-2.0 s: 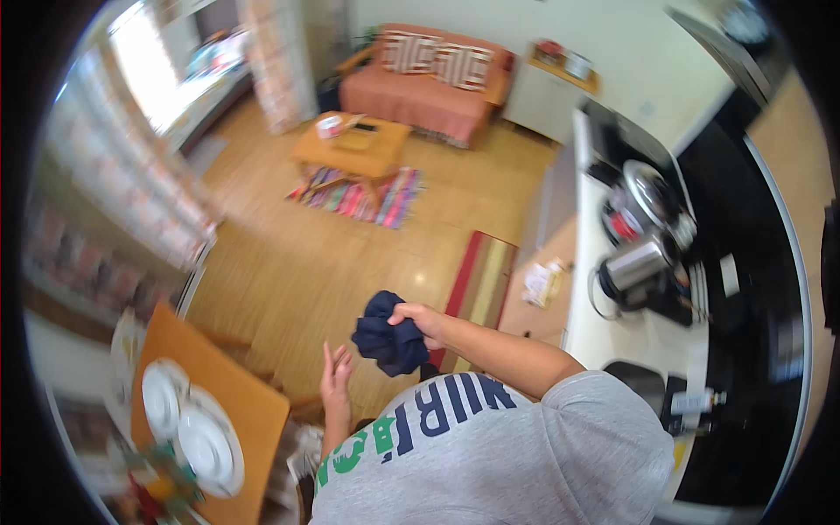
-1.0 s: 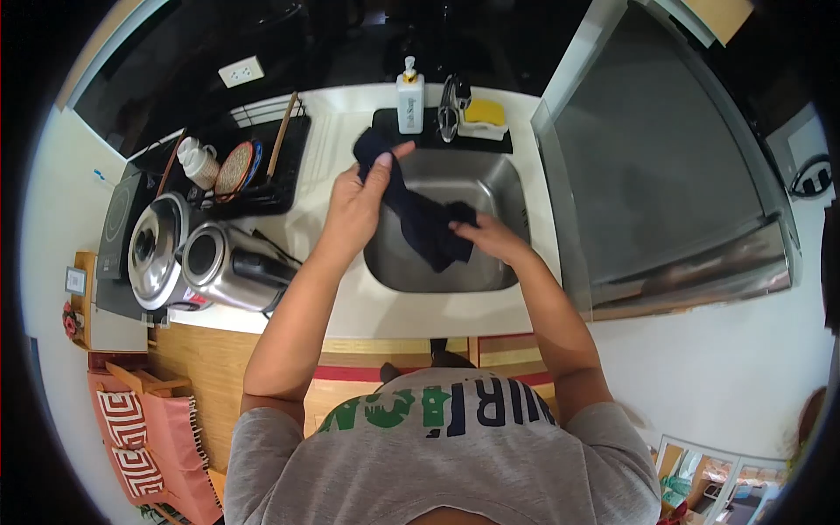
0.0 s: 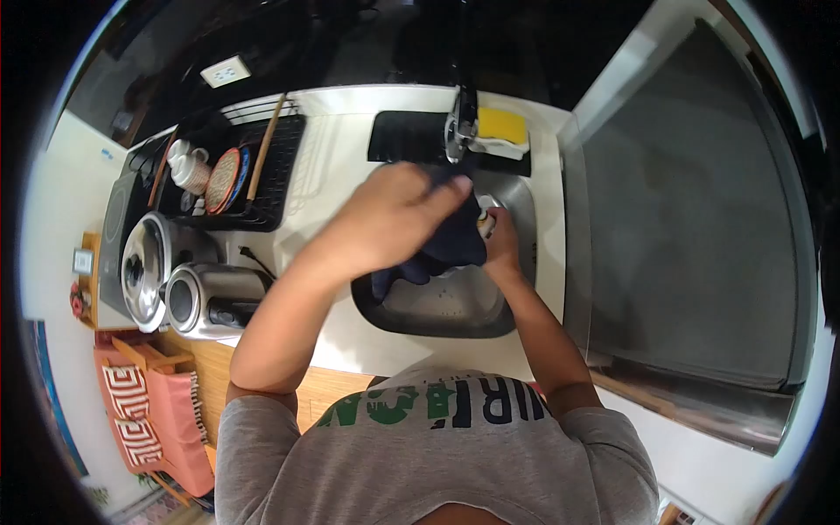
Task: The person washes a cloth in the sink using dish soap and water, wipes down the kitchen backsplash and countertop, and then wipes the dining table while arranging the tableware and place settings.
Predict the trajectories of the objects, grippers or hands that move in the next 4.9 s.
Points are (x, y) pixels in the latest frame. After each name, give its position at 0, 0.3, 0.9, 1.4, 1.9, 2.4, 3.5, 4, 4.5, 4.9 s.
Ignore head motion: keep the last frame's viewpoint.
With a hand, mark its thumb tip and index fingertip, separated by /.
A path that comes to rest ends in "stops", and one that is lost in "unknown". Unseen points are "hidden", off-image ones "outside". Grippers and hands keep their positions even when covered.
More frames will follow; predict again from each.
dark navy cloth: (440, 239) (424, 263) (437, 254) (427, 266) (430, 267) (423, 255) (413, 292) stops
white dish soap pump bottle: (487, 223) (492, 244) (487, 253) (495, 253) (493, 252) (497, 250) (445, 210) (412, 114) stops
left hand: (456, 184)/(425, 219) (429, 246)/(439, 252) (434, 215)/(453, 222) (423, 238)/(440, 247) (423, 239)/(441, 248) (419, 229)/(438, 233) (423, 276)/(429, 281) (414, 268)/(429, 281) stops
right hand: (461, 232)/(482, 210) (486, 248)/(516, 237) (497, 206)/(497, 213) (500, 208)/(501, 213) (501, 211)/(504, 218) (499, 212)/(502, 219) (428, 184)/(438, 178) (387, 77)/(401, 79) (399, 72)/(413, 75) (397, 76)/(409, 75)

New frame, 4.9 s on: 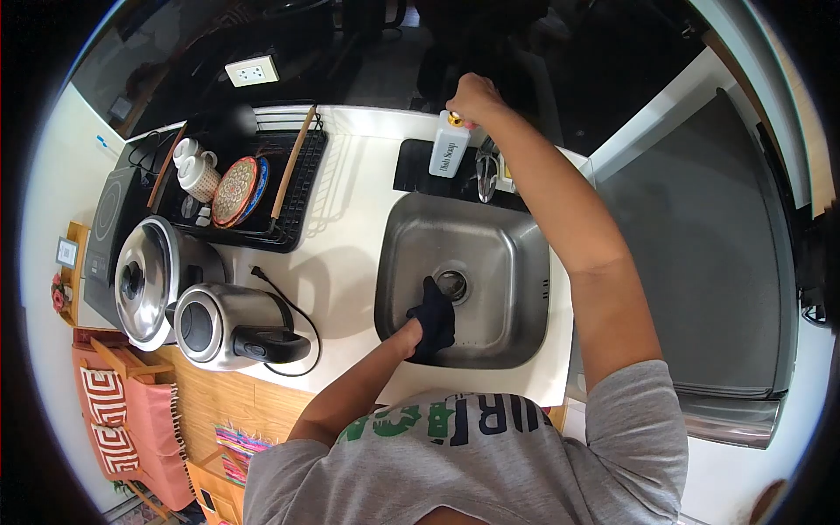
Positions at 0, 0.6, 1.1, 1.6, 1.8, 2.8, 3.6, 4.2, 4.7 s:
dark navy cloth: (433, 319) (433, 317) (433, 315) (434, 315) (433, 316) (433, 316) (458, 272) (466, 263) (468, 266)
left hand: (441, 300)/(453, 315) (440, 298)/(452, 312) (437, 298)/(449, 310) (439, 301)/(451, 312) (438, 302)/(450, 313) (441, 300)/(452, 310) (458, 234)/(473, 241) (472, 227)/(481, 225) (470, 230)/(478, 232)
right hand: (448, 107)/(459, 108) (440, 130)/(456, 133) (449, 168)/(470, 160) (458, 168)/(463, 166) (461, 170)/(464, 170) (459, 172)/(463, 168) (485, 191)/(483, 201) (484, 178)/(486, 197) (487, 224)/(486, 214)

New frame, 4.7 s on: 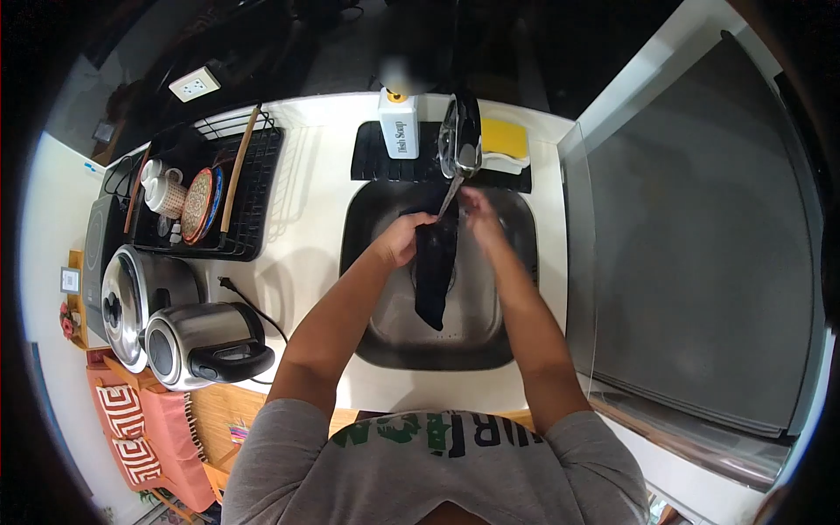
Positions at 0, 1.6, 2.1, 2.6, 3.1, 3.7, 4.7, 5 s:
dark navy cloth: (434, 260) (429, 263) (434, 268) (454, 251) (430, 265) (462, 253) (436, 265) (467, 255)
left hand: (433, 219)/(444, 220) (420, 241)/(413, 238) (428, 235)/(425, 236) (421, 242)/(425, 234) (434, 246)/(441, 251) (451, 279)/(446, 254) (439, 231)/(421, 224) (436, 280)/(436, 254)
right hand: (460, 207)/(459, 196) (418, 236)/(422, 240) (441, 233)/(445, 232) (500, 222)/(481, 221) (426, 242)/(430, 243) (487, 210)/(485, 225) (451, 252)/(459, 251) (497, 236)/(491, 233)

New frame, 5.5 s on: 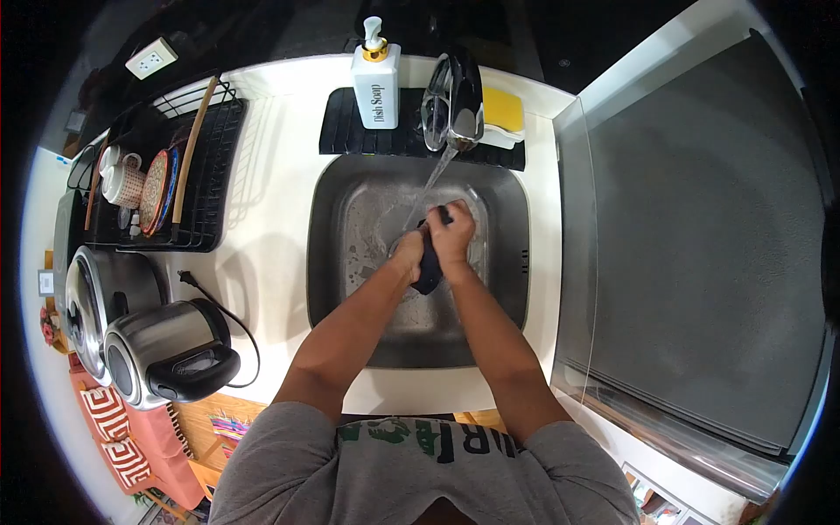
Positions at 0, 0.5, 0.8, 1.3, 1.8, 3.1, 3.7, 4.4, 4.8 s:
dark navy cloth: (428, 260) (417, 261) (437, 235) (405, 227) (401, 229) (395, 241) (408, 222) (400, 240) (400, 229)
left hand: (425, 224)/(438, 232) (424, 226)/(403, 210) (414, 222)/(418, 212) (404, 222)/(413, 226) (386, 205)/(408, 204) (396, 217)/(416, 225) (420, 201)/(426, 207) (380, 221)/(408, 221) (390, 210)/(414, 215)
right hand: (419, 212)/(431, 222) (425, 243)/(435, 223) (469, 205)/(456, 195) (388, 212)/(397, 211) (422, 194)/(412, 197) (384, 224)/(393, 218) (435, 199)/(425, 201) (398, 213)/(401, 211) (397, 203)/(405, 208)

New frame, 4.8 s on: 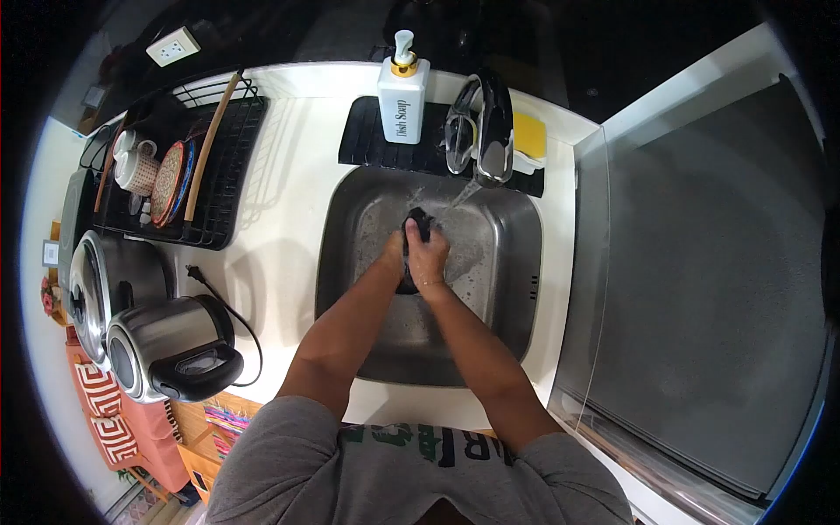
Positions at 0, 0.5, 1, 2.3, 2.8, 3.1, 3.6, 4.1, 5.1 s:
dark navy cloth: (413, 244) (399, 237) (425, 231) (420, 236) (404, 223) (402, 241) (424, 239) (400, 242) (424, 215)
left hand: (404, 223)/(428, 230) (371, 225)/(389, 226) (393, 215)/(410, 221) (379, 232)/(369, 213) (407, 216)/(425, 221) (367, 213)/(383, 226) (397, 220)/(411, 227) (403, 222)/(420, 224) (396, 200)/(407, 183)
right hand: (413, 219)/(420, 224) (405, 229)/(423, 219) (448, 211)/(461, 206) (450, 226)/(462, 219) (397, 219)/(411, 221) (417, 223)/(433, 217) (442, 213)/(458, 209) (382, 234)/(391, 235) (474, 205)/(480, 206)

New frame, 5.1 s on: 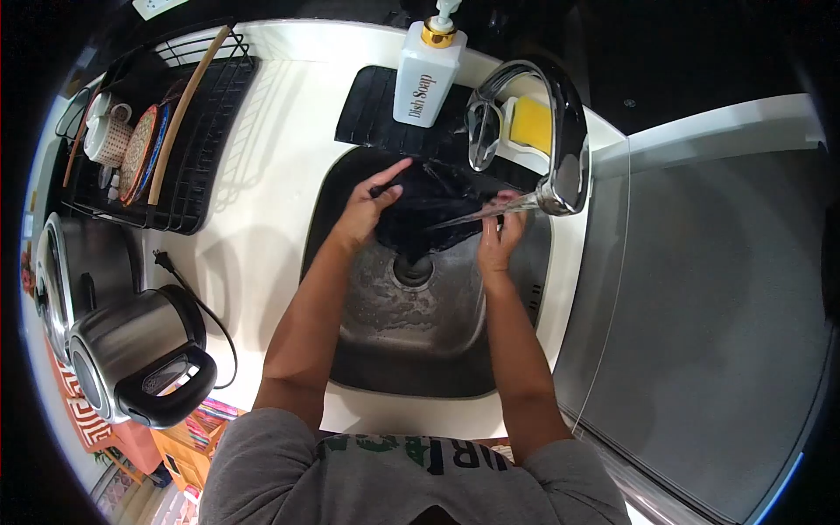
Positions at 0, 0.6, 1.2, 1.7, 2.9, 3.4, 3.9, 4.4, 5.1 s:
dark navy cloth: (429, 210) (426, 225) (418, 233) (375, 227) (382, 219) (420, 226) (400, 241) (412, 245) (410, 255)
left hand: (399, 190)/(413, 171) (370, 212)/(368, 195) (405, 207)/(406, 217) (375, 205)/(392, 212) (359, 203)/(376, 205) (387, 201)/(397, 210) (390, 215)/(401, 225) (430, 211)/(431, 202) (429, 232)/(424, 162)
right hand: (487, 205)/(492, 206) (473, 212)/(477, 212) (459, 198)/(463, 200) (352, 236)/(363, 232) (380, 221)/(398, 211) (445, 203)/(457, 203) (400, 214)/(408, 217) (432, 232)/(435, 204) (457, 219)/(455, 183)

